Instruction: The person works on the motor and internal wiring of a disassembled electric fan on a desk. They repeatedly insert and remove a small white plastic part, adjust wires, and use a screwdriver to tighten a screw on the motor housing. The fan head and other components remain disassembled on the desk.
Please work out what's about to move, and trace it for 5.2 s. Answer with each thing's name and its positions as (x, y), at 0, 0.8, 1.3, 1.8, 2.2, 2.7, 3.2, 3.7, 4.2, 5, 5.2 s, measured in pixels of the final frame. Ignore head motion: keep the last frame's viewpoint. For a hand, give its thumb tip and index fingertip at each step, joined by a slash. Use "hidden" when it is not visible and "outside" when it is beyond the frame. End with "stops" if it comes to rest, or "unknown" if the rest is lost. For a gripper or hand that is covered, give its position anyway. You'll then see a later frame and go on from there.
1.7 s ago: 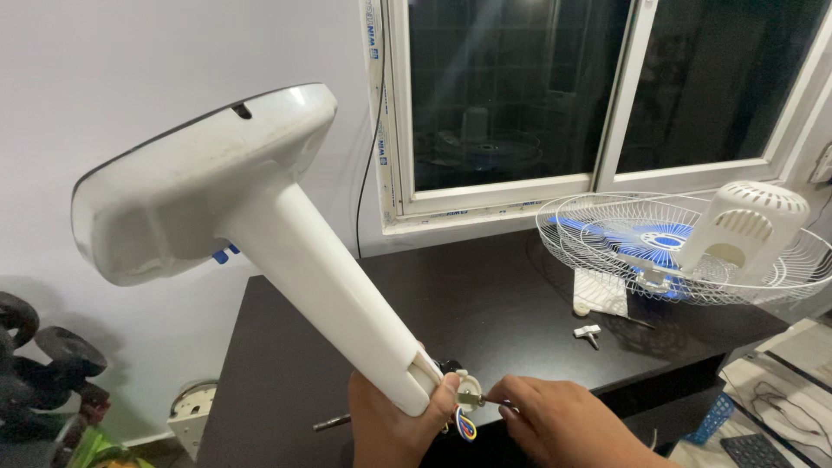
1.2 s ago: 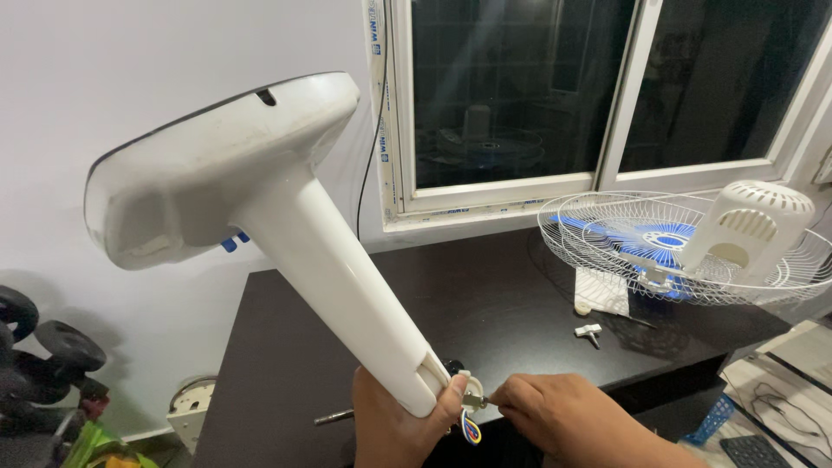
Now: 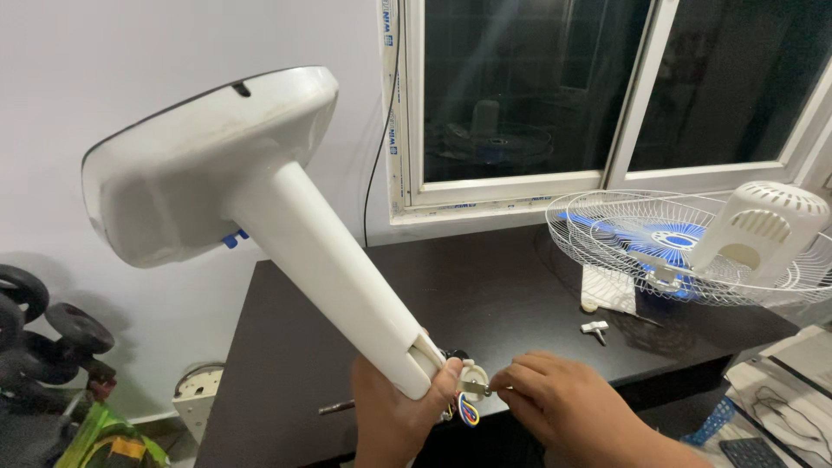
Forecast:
white fan stand with exposed motor: (299, 242) (315, 236) (319, 237) (318, 235) (325, 233) (321, 229) stops
small metal hand tool: (495, 389) (502, 387) (511, 398) (507, 392) (509, 391) (506, 387) (504, 387) (501, 386) (495, 386) (505, 389) (498, 387)
left hand: (454, 364)/(433, 348) (472, 365)/(454, 370) (475, 372)/(455, 375) (470, 364)/(457, 369) (474, 367)/(457, 371) (473, 366)/(450, 361) (476, 368)/(456, 368) (476, 368)/(454, 365) (477, 368)/(455, 370) (472, 367)/(452, 360) (473, 368)/(451, 359)
right hand: (506, 403)/(502, 387) (507, 381)/(505, 384) (507, 410)/(502, 390) (504, 398)/(506, 391) (503, 396)/(503, 383) (505, 387)/(503, 380) (505, 401)/(510, 393) (514, 386)/(509, 386) (502, 400)/(492, 386) stops

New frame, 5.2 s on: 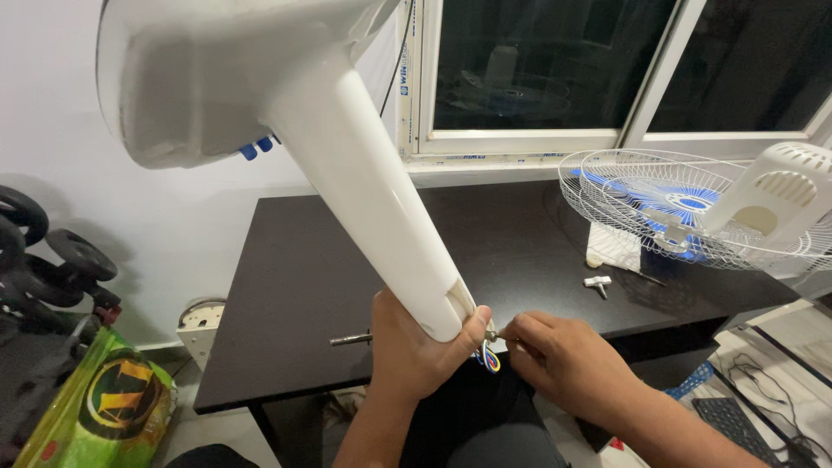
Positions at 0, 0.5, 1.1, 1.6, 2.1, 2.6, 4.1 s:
left hand: (485, 311)/(462, 302) (487, 311)/(467, 311) (489, 311)/(470, 311) (488, 311)/(466, 306) (492, 313)/(466, 302) (492, 309)/(467, 303) (490, 314)/(473, 318)
right hand: (509, 350)/(510, 344) (508, 344)/(504, 333) (511, 356)/(514, 343) (507, 345)/(506, 338) (506, 353)/(517, 346) (512, 335)/(513, 325) (517, 365)/(513, 349)

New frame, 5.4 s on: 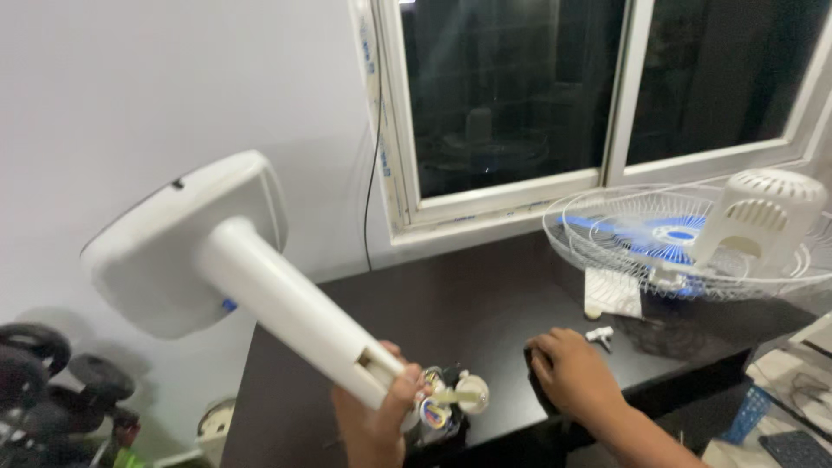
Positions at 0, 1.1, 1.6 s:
white fan stand with exposed motor: (268, 286) (335, 277) (343, 276)
left hand: (410, 375)/(396, 354) (385, 311)/(400, 316) (391, 309)/(403, 312)

